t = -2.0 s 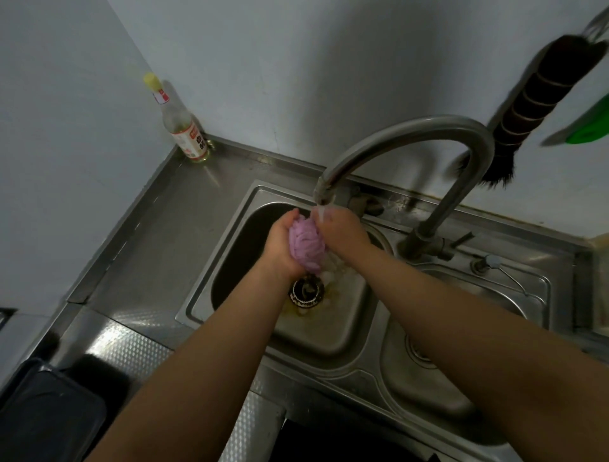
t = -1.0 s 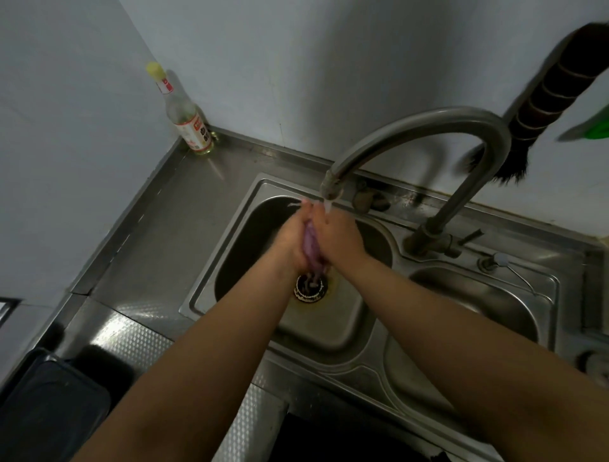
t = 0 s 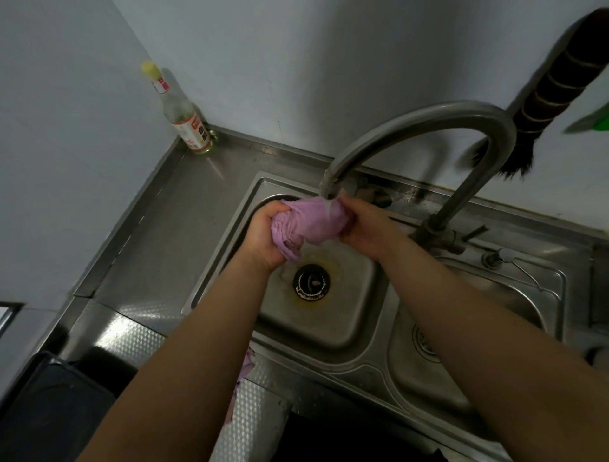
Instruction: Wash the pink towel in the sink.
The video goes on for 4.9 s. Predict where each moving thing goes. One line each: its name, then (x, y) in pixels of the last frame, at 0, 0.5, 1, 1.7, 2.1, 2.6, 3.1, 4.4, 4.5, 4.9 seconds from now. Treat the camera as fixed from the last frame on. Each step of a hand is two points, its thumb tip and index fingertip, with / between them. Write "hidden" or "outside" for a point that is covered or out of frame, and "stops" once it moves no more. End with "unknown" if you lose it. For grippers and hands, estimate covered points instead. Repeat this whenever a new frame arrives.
large pink towel: (307, 223) (272, 221) (315, 241) (310, 223) (298, 227) (322, 244) (289, 223) (323, 239) (320, 254) (332, 227)
left hand: (295, 211)/(315, 207) (305, 206)/(314, 208) (319, 215)/(334, 219) (295, 212)/(303, 224) (299, 212)/(314, 222) (321, 213)/(344, 227) (275, 197)/(285, 200) (302, 242)/(296, 241) (302, 248)/(295, 261) (349, 285)/(344, 275)
right hand: (334, 196)/(322, 200) (304, 200)/(299, 223) (321, 201)/(320, 221) (338, 181)/(322, 193) (299, 208)/(298, 228) (326, 198)/(327, 215) (325, 215)/(316, 215) (345, 190)/(332, 201) (334, 188)/(319, 197) (323, 183)/(323, 188)

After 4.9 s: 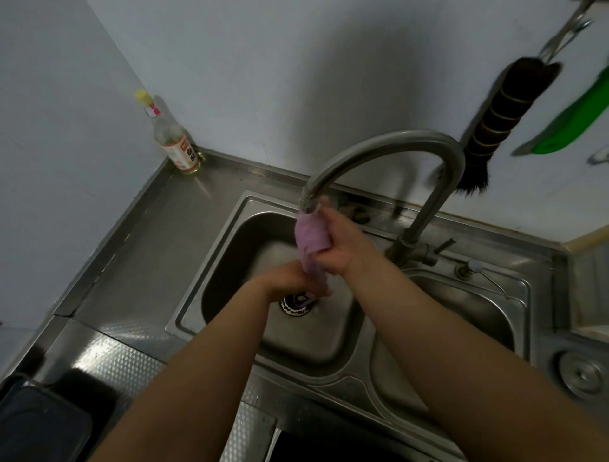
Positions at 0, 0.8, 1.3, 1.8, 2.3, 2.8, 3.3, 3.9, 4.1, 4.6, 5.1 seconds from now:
large pink towel: (312, 240) (311, 276) (313, 268) (302, 234) (322, 246) (397, 277) (383, 268) (353, 286) (318, 285) (278, 271) (272, 306)
left hand: (330, 295)/(326, 286) (325, 252)/(332, 246) (284, 277)/(298, 236) (311, 230)/(324, 238) (321, 246)/(322, 266) (355, 279)/(362, 263) (325, 277)/(335, 262) (335, 264)/(315, 261) (329, 268)/(321, 255) (259, 274)/(262, 290) (297, 303)/(304, 300)
right hand: (303, 199)/(302, 203) (298, 307)/(313, 261) (319, 265)/(319, 260) (301, 219)/(296, 224) (326, 213)/(319, 234) (415, 261)/(466, 254) (401, 238)/(454, 239) (358, 332)/(361, 293) (311, 308)/(329, 251) (303, 274)/(304, 272) (301, 257)/(297, 251)

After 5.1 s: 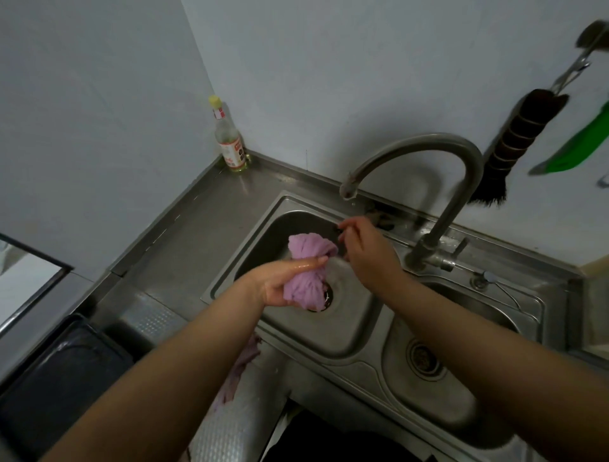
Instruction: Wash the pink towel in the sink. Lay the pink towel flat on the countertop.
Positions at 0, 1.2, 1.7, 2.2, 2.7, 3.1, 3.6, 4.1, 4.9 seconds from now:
large pink towel: (308, 269) (345, 250) (329, 276) (342, 269) hidden hidden hidden (326, 261) (309, 243)
left hand: (332, 264)/(334, 271) (338, 231)/(338, 224) (367, 284)/(344, 283) (334, 268)/(333, 238) (355, 239)/(362, 227) (356, 227)/(360, 215) (353, 232)/(358, 217) (324, 246)/(329, 250) (230, 211)/(237, 213)
right hand: (339, 229)/(335, 226) (327, 252)/(334, 250) (337, 261)/(330, 244) (337, 266)/(345, 267) (325, 266)/(339, 261) (322, 257)/(340, 254) (322, 255)/(336, 256) (351, 248)/(344, 232) (346, 208)/(348, 217)

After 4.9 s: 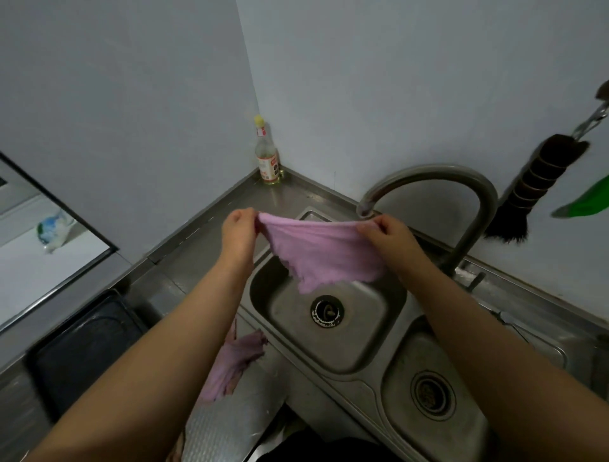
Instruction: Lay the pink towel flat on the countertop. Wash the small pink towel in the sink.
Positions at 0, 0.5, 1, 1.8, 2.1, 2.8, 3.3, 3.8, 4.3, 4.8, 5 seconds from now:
large pink towel: (322, 251) (317, 262) (184, 267) (71, 305) (36, 358) (59, 386) (69, 381) (93, 376) (33, 396) (107, 333) (107, 333)
small stained pink towel: (230, 364) (230, 364) (230, 364) (230, 364) (230, 364) (230, 364) (230, 364) (230, 364) (208, 375) (232, 347) (257, 320)
left hand: (256, 214)/(262, 216) (279, 270)/(292, 244) (119, 289)/(78, 296) outside outside outside outside outside (118, 350)/(124, 340) (210, 335)/(212, 335) (238, 304)/(234, 301)
right hand: (359, 223)/(360, 232) (263, 199)/(264, 211) (182, 233)/(197, 214) (89, 261)/(119, 254) (76, 298)/(102, 293) (89, 291)/(90, 292) (74, 273)/(89, 274) (88, 304)/(103, 285) (176, 364)/(184, 351) (220, 324)/(226, 318) (268, 295)/(269, 285)

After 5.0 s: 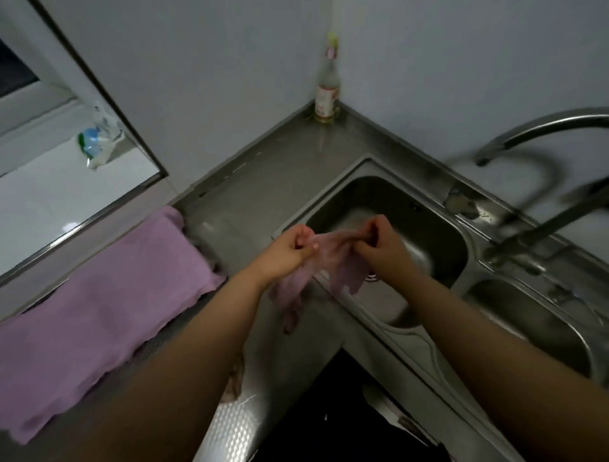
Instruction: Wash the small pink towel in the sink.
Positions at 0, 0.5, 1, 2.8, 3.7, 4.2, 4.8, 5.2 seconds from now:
small stained pink towel: (324, 267) (408, 252) (442, 208) (411, 234) (413, 238) (424, 244) (412, 262) (429, 221)
metal faucet lever: hidden (581, 253) (580, 247) (567, 250) stops
left hand: (314, 248)/(313, 244) (437, 203)/(450, 215) (452, 174)/(462, 174) (439, 175)/(441, 194) (414, 175)/(419, 189) (431, 187)/(445, 195) (436, 186)/(449, 202) (426, 190)/(428, 197)
right hand: (353, 242)/(359, 232) (508, 235)/(511, 237) (561, 247)/(575, 244) (452, 178)/(435, 193) (444, 178)/(434, 201) (440, 175)/(432, 194) (448, 185)/(436, 202) (446, 205)/(443, 211)

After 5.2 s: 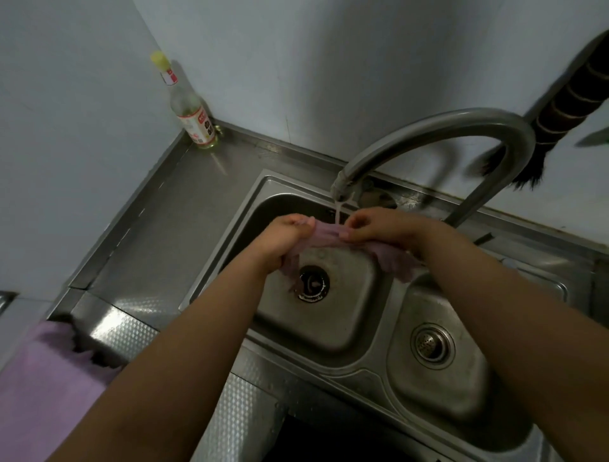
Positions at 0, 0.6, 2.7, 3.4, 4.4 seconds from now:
small stained pink towel: (338, 242) (349, 264) (346, 264) (323, 252) (316, 214)
left hand: (314, 221)/(320, 227) (334, 207)/(348, 223) (324, 208)/(336, 217) (330, 213)/(340, 238) (319, 210)/(333, 215)
right hand: (338, 235)/(342, 236) (336, 195)/(334, 213) (329, 198)/(328, 214) (334, 200)/(332, 214) (323, 208)/(316, 229)

